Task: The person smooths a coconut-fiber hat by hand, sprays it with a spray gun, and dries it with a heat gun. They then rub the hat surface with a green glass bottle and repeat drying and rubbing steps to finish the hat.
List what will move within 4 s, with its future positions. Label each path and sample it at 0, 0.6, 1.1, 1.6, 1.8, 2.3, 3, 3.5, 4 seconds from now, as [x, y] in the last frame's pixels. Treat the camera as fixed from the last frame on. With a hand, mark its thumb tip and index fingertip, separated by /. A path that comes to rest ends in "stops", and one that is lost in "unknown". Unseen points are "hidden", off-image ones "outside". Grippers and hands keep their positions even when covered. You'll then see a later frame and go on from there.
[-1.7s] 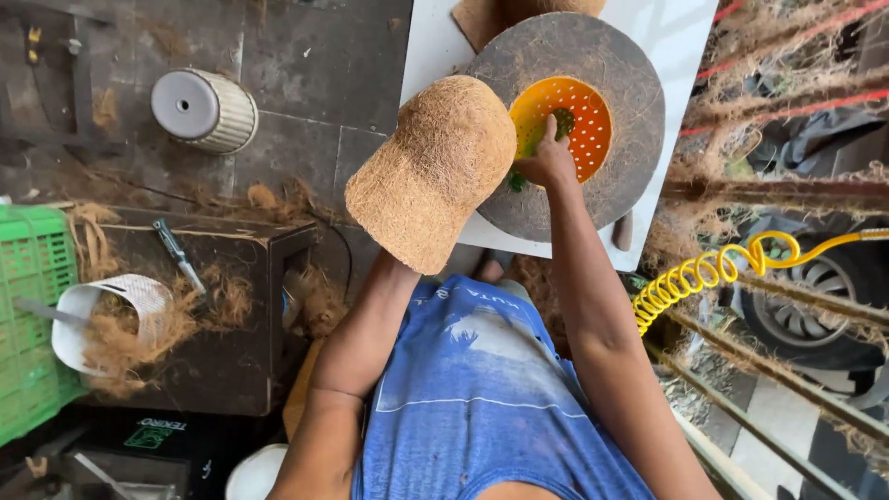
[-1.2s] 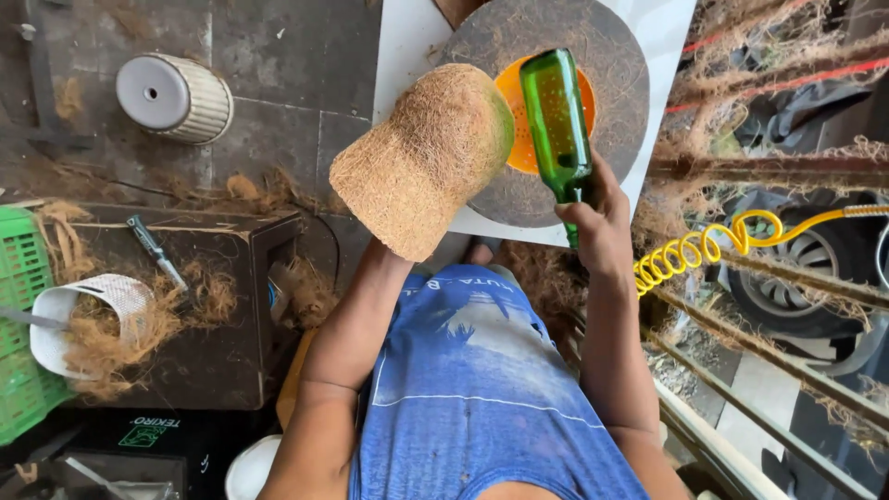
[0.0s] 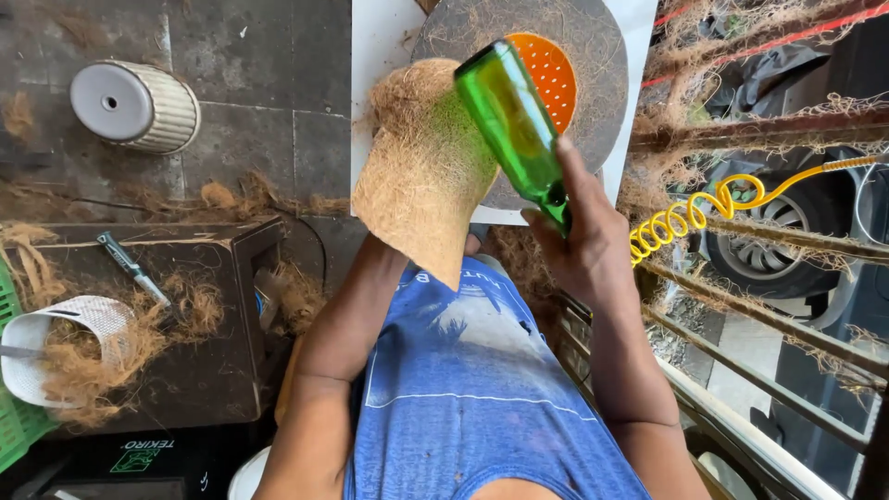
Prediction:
coconut-fiber cap: [425, 164] [422, 139] [435, 128] [427, 162] [438, 143] [449, 158] [460, 160] [447, 155] [475, 120]
green glass bottle: [517, 129] [537, 111] [459, 181] [509, 131] [456, 179] [571, 114] [453, 245] [547, 142] [448, 191]
left hand: [349, 182]/[397, 163] [354, 186]/[397, 167] [350, 183]/[394, 163] [386, 153]/[433, 133] [396, 144]/[444, 123] [393, 144]/[439, 124] [413, 144]/[473, 136] [396, 131]/[442, 110] [402, 145]/[444, 120]
right hand: [534, 209]/[562, 139] [582, 178]/[590, 122] [513, 237]/[511, 181] [542, 210]/[555, 156] [510, 243]/[481, 226] [581, 197]/[551, 184] [521, 256]/[515, 233] [496, 223]/[517, 184] [477, 249]/[519, 194]

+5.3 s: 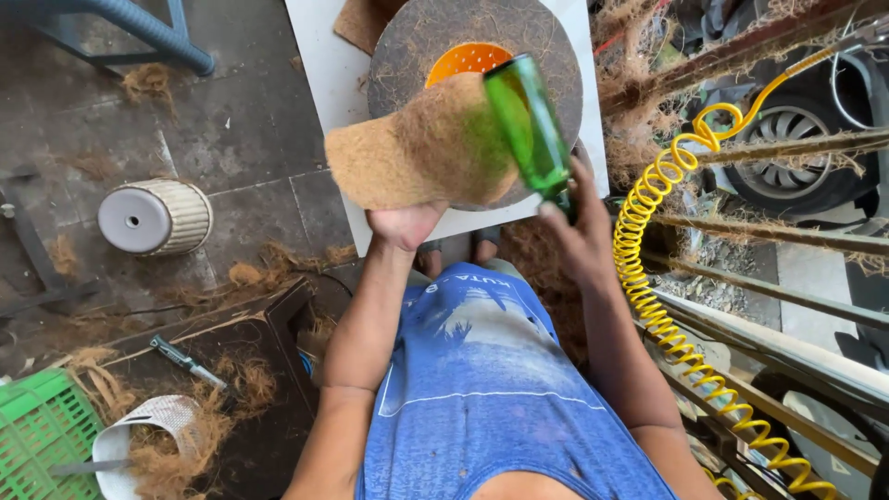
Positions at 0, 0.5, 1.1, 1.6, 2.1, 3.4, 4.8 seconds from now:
coconut-fiber cap: [425, 146] [401, 165] [510, 165] [625, 254] [671, 347] [729, 436] [702, 446]
green glass bottle: [529, 131] [485, 111] [474, 104] [465, 99] stops
left hand: [385, 173]/[410, 134] [364, 172]/[387, 129] [466, 197]/[482, 157] [631, 253]/[609, 179] [675, 349]/[646, 287] [726, 442]/[738, 434] [686, 444]/[709, 433]
right hand: [534, 208]/[562, 148] [500, 140]/[509, 123] [574, 188]/[567, 167] [649, 282]/[662, 259] [698, 384]/[707, 359] [831, 499]/[815, 466] outside

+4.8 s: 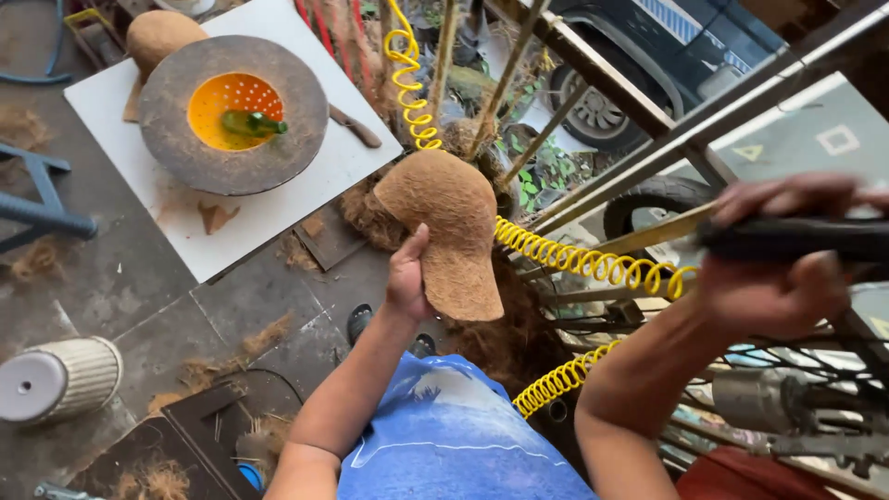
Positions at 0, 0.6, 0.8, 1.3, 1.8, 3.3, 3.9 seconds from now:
coconut-fiber cap: [446, 229] [288, 165] [260, 134] [229, 124] [214, 140] [198, 109] [203, 112]
black hair dryer (heat gun): [827, 239] [401, 152] [354, 122] [312, 85] [269, 109] [271, 63] [276, 63]
left hand: [424, 229]/[449, 217] [255, 163]/[277, 146] [228, 131]/[250, 114] [193, 126]/[213, 118] [182, 137]/[193, 135] [165, 118]/[181, 108] [150, 114]/[182, 110]
right hand: [809, 247]/[813, 199] [410, 170]/[391, 194] [353, 120]/[341, 154] [303, 87]/[287, 98] [266, 101]/[265, 119] [260, 53]/[247, 71] [268, 53]/[253, 76]

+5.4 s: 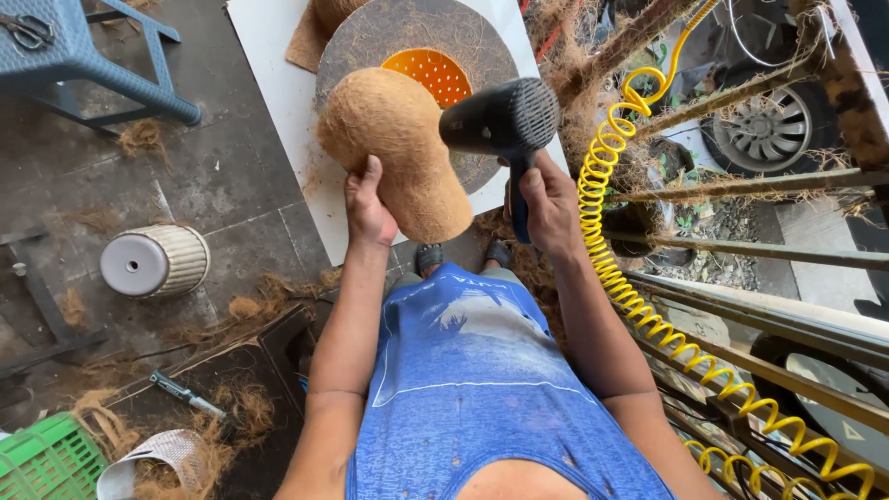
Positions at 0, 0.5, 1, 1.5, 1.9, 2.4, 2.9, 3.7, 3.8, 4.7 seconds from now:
coconut-fiber cap: [396, 150] [414, 157] [403, 151] [411, 155] [411, 154] [420, 165] [406, 158] [401, 141] [402, 141] [430, 139]
black hair dryer (heat gun): [506, 126] [491, 126] [488, 161] [496, 141] [482, 172] [479, 157] [506, 163] [533, 150] [536, 142] [529, 115]
left hand: [379, 154]/[381, 140] [377, 155]/[378, 138] [354, 147]/[371, 135] [361, 149]/[374, 137] [358, 154]/[375, 138] [373, 162]/[382, 143] [361, 165]/[367, 140] [367, 149]/[379, 124] [367, 146]/[381, 123] [382, 130]/[401, 115]
right hand: [531, 168]/[498, 164] [523, 167]/[496, 155] [516, 199]/[494, 203] [523, 184]/[498, 194] [513, 206]/[491, 208] [519, 200]/[497, 192] [538, 200]/[513, 207] [573, 189]/[525, 185] [575, 187]/[525, 182] [556, 163]/[523, 154]

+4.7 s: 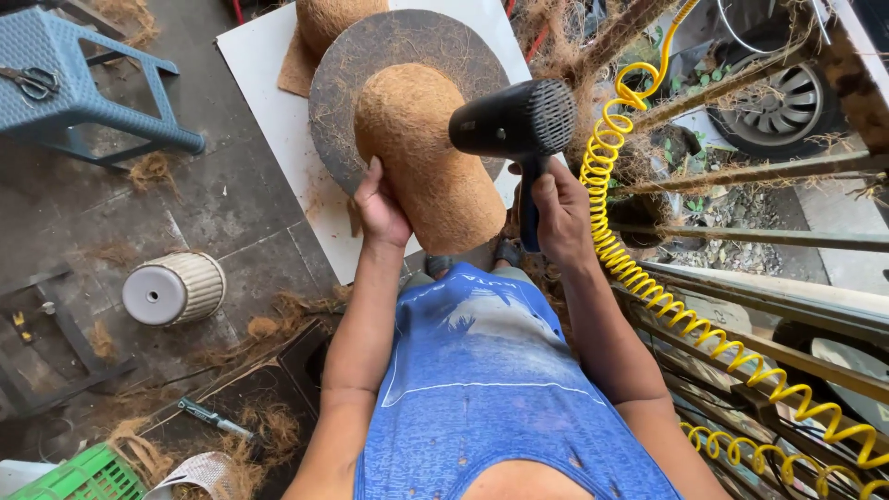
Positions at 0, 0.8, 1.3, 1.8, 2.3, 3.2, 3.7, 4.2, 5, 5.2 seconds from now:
coconut-fiber cap: [424, 156] [430, 151] [459, 156] [509, 173] [584, 254] [708, 468] [695, 442] [688, 437] [703, 434] [692, 415]
black hair dryer (heat gun): [518, 128] [535, 145] [580, 130] [605, 172] [783, 284] outside outside outside outside outside
left hand: [375, 152]/[393, 134] [382, 146]/[397, 131] [429, 146]/[429, 129] [484, 164]/[481, 144] [550, 231]/[562, 219] [679, 415]/[705, 422] [665, 399]/[691, 396] [656, 395]/[683, 392] [664, 391]/[689, 399] [649, 377]/[674, 380]
right hand: [549, 174]/[516, 167] [557, 191]/[528, 188] [599, 177]/[569, 173] [627, 227]/[606, 226] [811, 374]/[794, 335] outside outside outside outside outside

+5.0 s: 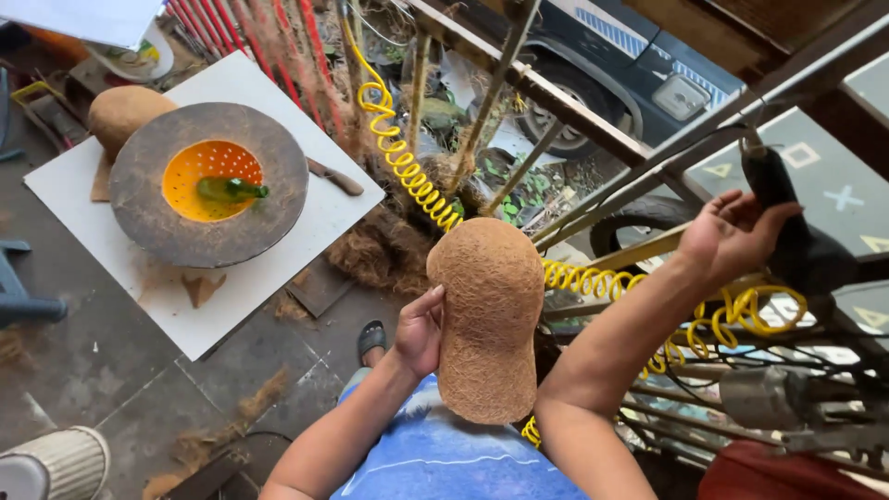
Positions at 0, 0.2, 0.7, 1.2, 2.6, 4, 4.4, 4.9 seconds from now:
coconut-fiber cap: [488, 315] [472, 303] [394, 253] [314, 194] [136, 244] outside outside outside
green glass bottle: [229, 190] [229, 190] [229, 190] [229, 190] [226, 186] outside outside outside
black hair dryer (heat gun): [797, 243] [772, 252] [703, 232] [703, 232] hidden hidden hidden hidden
left hand: [441, 292]/[463, 290] [424, 285]/[446, 279] [361, 242]/[389, 229] [262, 178]/[311, 160] [79, 341]/[102, 298] outside outside outside
right hand: [799, 208]/[778, 213] [772, 223]/[759, 218] [713, 222]/[695, 202] [430, 178]/[443, 153] [236, 197]/[229, 168] outside outside outside

